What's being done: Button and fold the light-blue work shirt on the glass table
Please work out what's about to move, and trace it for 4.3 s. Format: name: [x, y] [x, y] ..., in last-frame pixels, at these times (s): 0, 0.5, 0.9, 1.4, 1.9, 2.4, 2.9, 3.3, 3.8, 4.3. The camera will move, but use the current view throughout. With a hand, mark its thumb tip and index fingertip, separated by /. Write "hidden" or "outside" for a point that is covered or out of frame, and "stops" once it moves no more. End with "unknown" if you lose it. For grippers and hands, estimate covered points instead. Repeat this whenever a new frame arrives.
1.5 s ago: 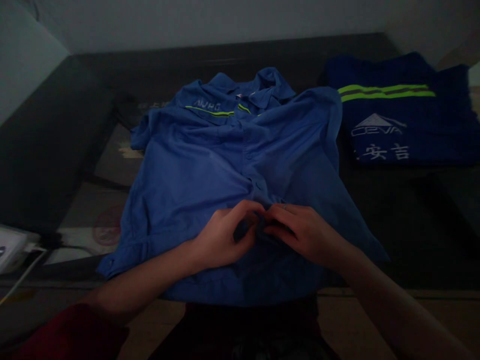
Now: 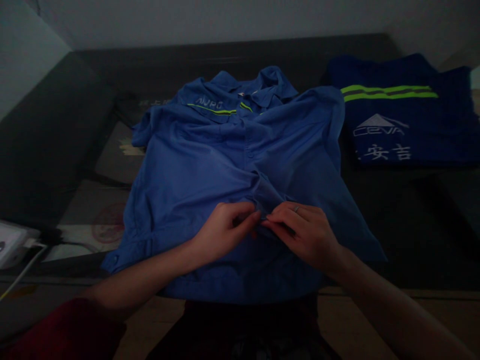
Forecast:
left hand: [263, 214]/[254, 234] [262, 216]/[246, 233] [259, 222]/[249, 234] [262, 224]/[253, 230] [260, 221]/[248, 232] [260, 218]/[247, 231] [261, 221]/[251, 231] [261, 225]/[254, 230] [261, 224]/[249, 235] [261, 217]/[247, 237]
right hand: [267, 223]/[268, 229] [267, 216]/[272, 226] [266, 212]/[276, 223] [265, 211]/[275, 221] [264, 213]/[272, 222] [270, 210]/[272, 218] [265, 216]/[271, 224] [265, 211]/[274, 224] [262, 217]/[272, 227] [269, 206]/[273, 219]

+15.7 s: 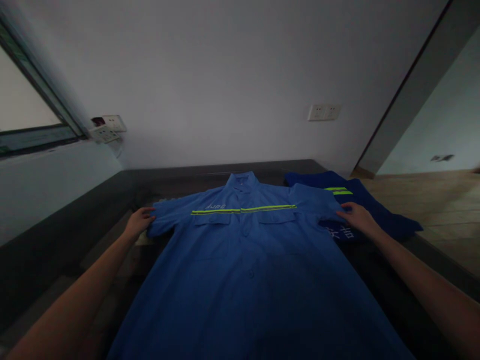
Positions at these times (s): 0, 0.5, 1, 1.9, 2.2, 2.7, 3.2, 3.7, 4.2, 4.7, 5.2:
light-blue work shirt: [246, 266] [245, 267] [245, 256] [243, 248] stops

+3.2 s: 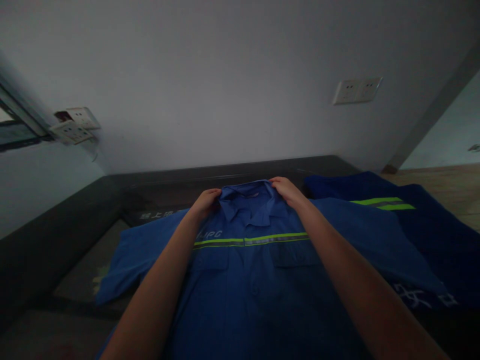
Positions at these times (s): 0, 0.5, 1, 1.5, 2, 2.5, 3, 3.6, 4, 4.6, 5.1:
right hand: [271, 188]/[264, 182] [264, 185]/[268, 188] [270, 185]/[273, 188] [271, 187]/[273, 188] [272, 187]/[271, 187] [271, 192]/[270, 188] [269, 192]/[268, 190] [270, 188]/[268, 188] [270, 188]/[269, 188] [272, 191]/[271, 186] [263, 189]/[263, 180]

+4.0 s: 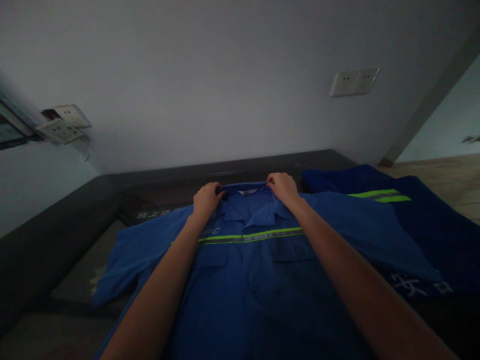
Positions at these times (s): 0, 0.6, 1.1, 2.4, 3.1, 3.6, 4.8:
light-blue work shirt: [250, 293] [251, 293] [252, 293] [252, 288] [254, 290] [251, 290] [252, 304]
left hand: [224, 192]/[222, 188] [220, 190]/[215, 188] [227, 197]/[228, 190] [211, 190]/[215, 186] [211, 195]/[211, 196] [215, 192]/[216, 186] [230, 199]/[226, 186]
right hand: [268, 184]/[267, 183] [270, 187]/[268, 182] [261, 184]/[260, 176] [257, 184]/[257, 181] [223, 192]/[220, 191] [230, 181]/[228, 177] [253, 223]/[256, 205]

